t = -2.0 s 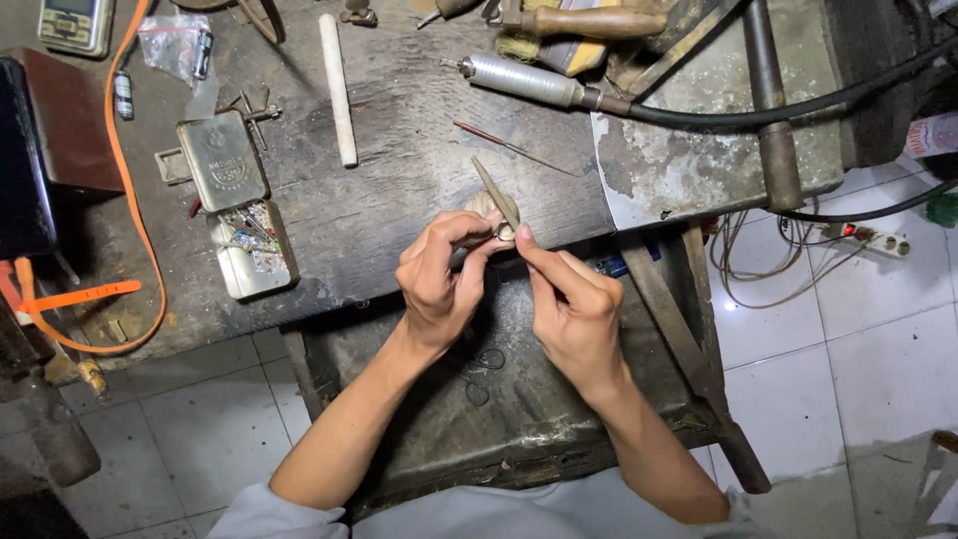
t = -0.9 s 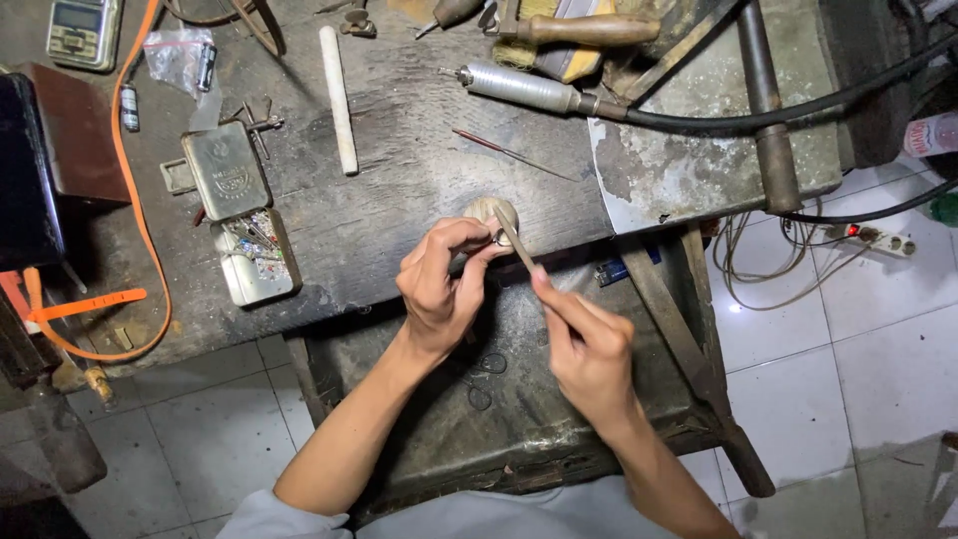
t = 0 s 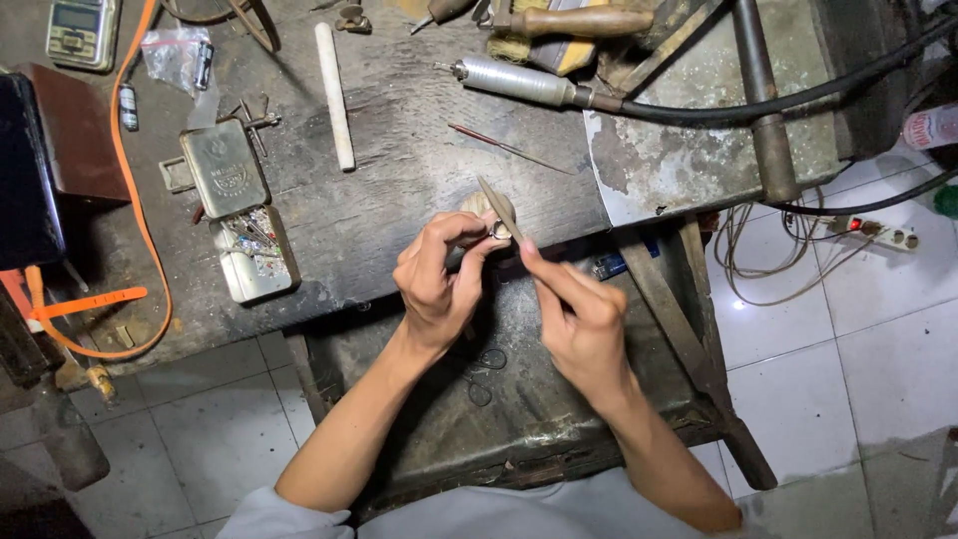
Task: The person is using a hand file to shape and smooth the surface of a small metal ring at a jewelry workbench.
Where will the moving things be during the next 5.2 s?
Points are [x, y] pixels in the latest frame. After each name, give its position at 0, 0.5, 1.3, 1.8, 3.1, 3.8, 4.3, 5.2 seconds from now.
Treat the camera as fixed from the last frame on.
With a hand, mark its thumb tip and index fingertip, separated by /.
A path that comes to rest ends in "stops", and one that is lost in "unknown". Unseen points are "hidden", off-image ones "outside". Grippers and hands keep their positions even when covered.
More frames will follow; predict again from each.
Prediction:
small metal hand file: [506, 217] [519, 226] [517, 243] [503, 220] [521, 236] [508, 243] [493, 221] [497, 227]

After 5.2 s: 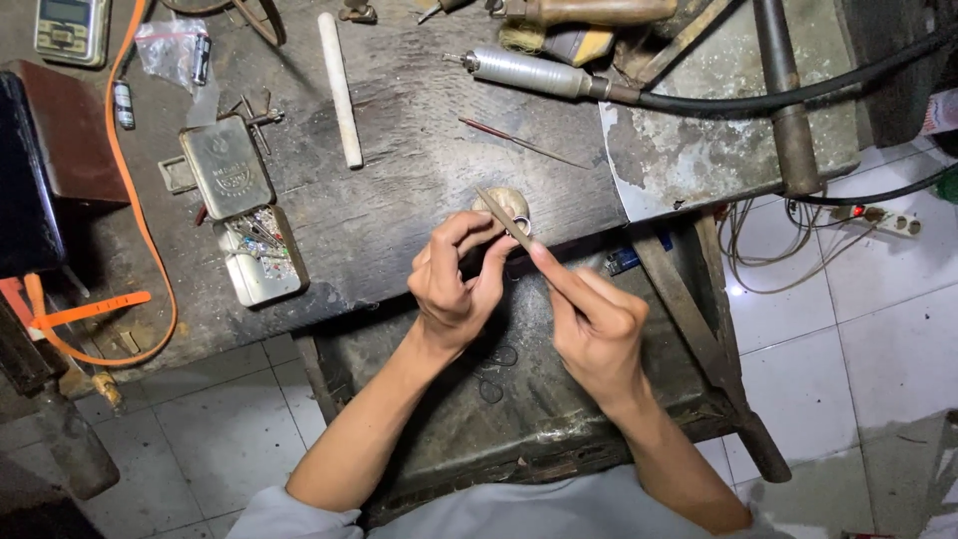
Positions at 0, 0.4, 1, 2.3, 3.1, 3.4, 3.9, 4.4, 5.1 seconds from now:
small metal hand file: [510, 225] [521, 224] [529, 234] [531, 240] [534, 246] [508, 199] [511, 206] [518, 220] [527, 231]
right hand: [559, 283]/[536, 257] [562, 278]/[539, 253] [565, 286]/[544, 261] [570, 289]/[547, 270] [571, 297]/[548, 275] [554, 266]/[532, 244] [555, 269]/[533, 246] [557, 285]/[535, 260] [561, 283]/[541, 262]

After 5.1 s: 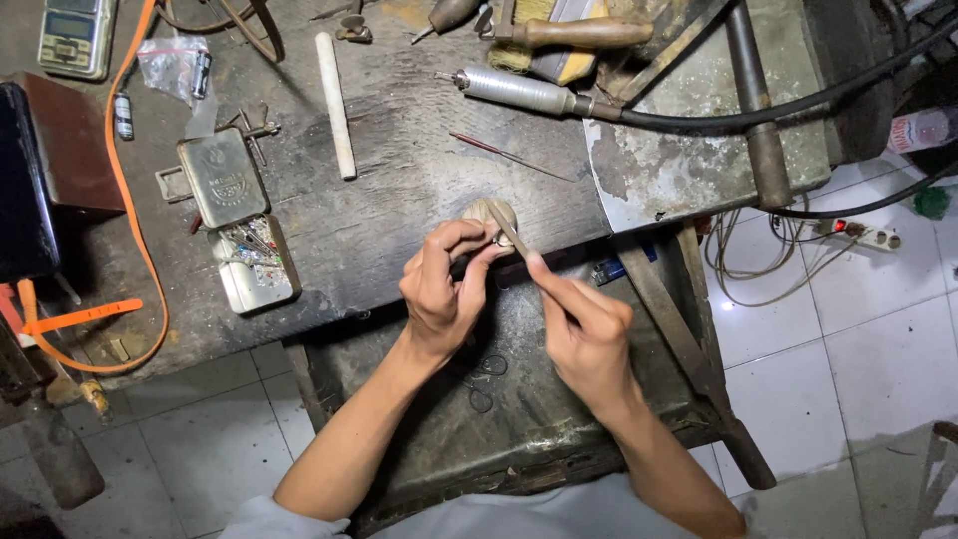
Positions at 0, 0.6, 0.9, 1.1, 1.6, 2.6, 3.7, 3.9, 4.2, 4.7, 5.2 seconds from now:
small metal hand file: [513, 238] [502, 226] [506, 223] [520, 243] [529, 258] [525, 258] [500, 212] [521, 260] [495, 212] [503, 219] [505, 226]
right hand: [547, 290]/[527, 268] [542, 290]/[519, 267] [542, 283]/[521, 264] [551, 300]/[531, 279] [559, 311]/[539, 291] [554, 310]/[537, 287] [540, 278]/[517, 258] [548, 313]/[536, 287] [537, 278]/[512, 255] [542, 288]/[519, 266] [541, 293]/[521, 270]

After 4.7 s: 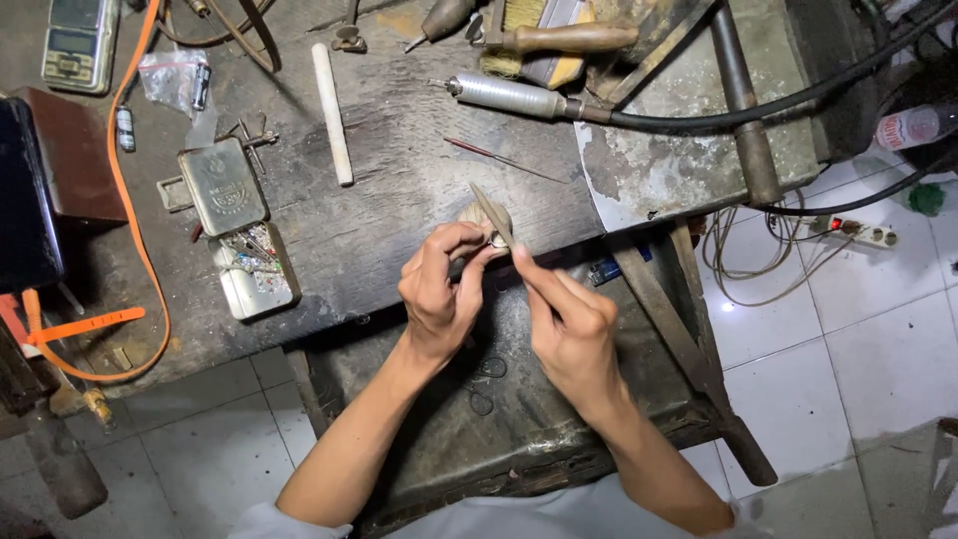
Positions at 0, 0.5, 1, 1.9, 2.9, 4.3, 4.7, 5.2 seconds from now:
small metal hand file: [497, 222] [500, 229] [510, 247] [515, 248] [514, 253] [539, 224] [531, 213] [526, 219]
right hand: [537, 289]/[514, 267] [536, 294]/[515, 271] [541, 306]/[523, 284] [546, 303]/[527, 281] [546, 308]/[529, 286] [544, 270]/[546, 235] [521, 252]/[519, 236] [523, 253]/[515, 235]

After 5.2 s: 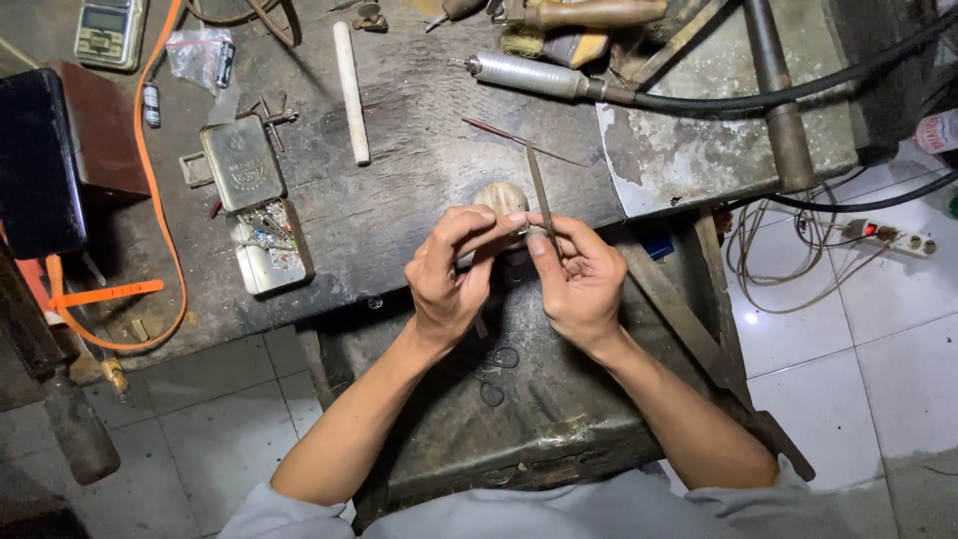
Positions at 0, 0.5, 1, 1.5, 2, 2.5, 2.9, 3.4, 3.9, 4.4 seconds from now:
small metal hand file: [542, 199] [541, 186] [538, 178] [524, 226] [526, 233] [525, 229] [509, 197] [518, 215] [526, 239] [531, 248]
left hand: [506, 227]/[490, 222] [508, 230]/[493, 223] [510, 228]/[485, 201] [512, 222]/[487, 207] [518, 223]/[510, 208] stops
right hand: [537, 234]/[530, 215] [535, 232]/[528, 217] [559, 232]/[550, 205] [551, 281]/[539, 253] [554, 291]/[534, 265] [554, 290]/[533, 264] [546, 270]/[521, 249] [552, 284]/[529, 257] [556, 298]/[533, 273] [559, 302]/[538, 280]

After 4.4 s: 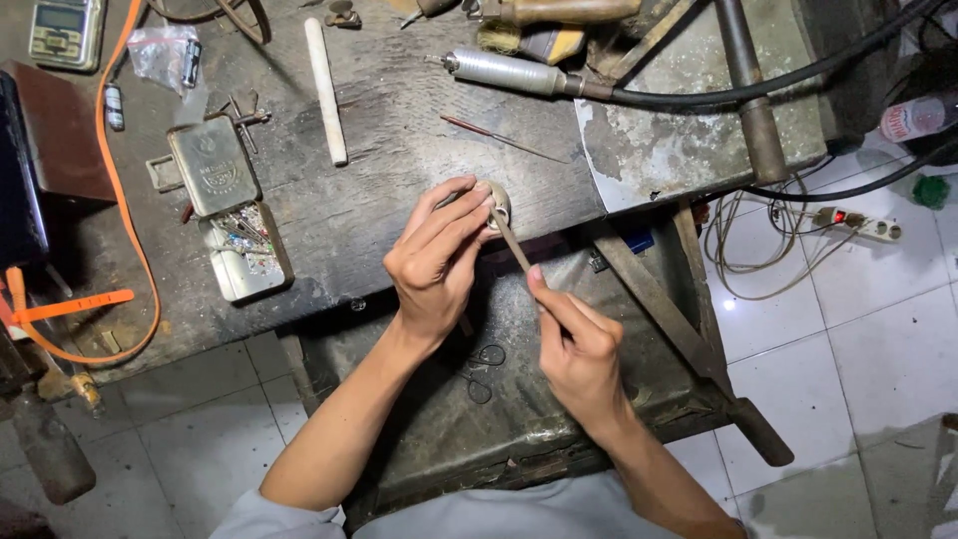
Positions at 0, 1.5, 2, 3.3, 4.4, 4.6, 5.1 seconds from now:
small metal hand file: [515, 247] [507, 217] [498, 204] [509, 214] [506, 214] [508, 218] [496, 195]
right hand: [544, 300]/[523, 279] [540, 277]/[517, 256] [533, 265]/[511, 244] [542, 272]/[521, 252] [543, 277]/[520, 258] [544, 274]/[522, 255] [537, 256]/[515, 241]

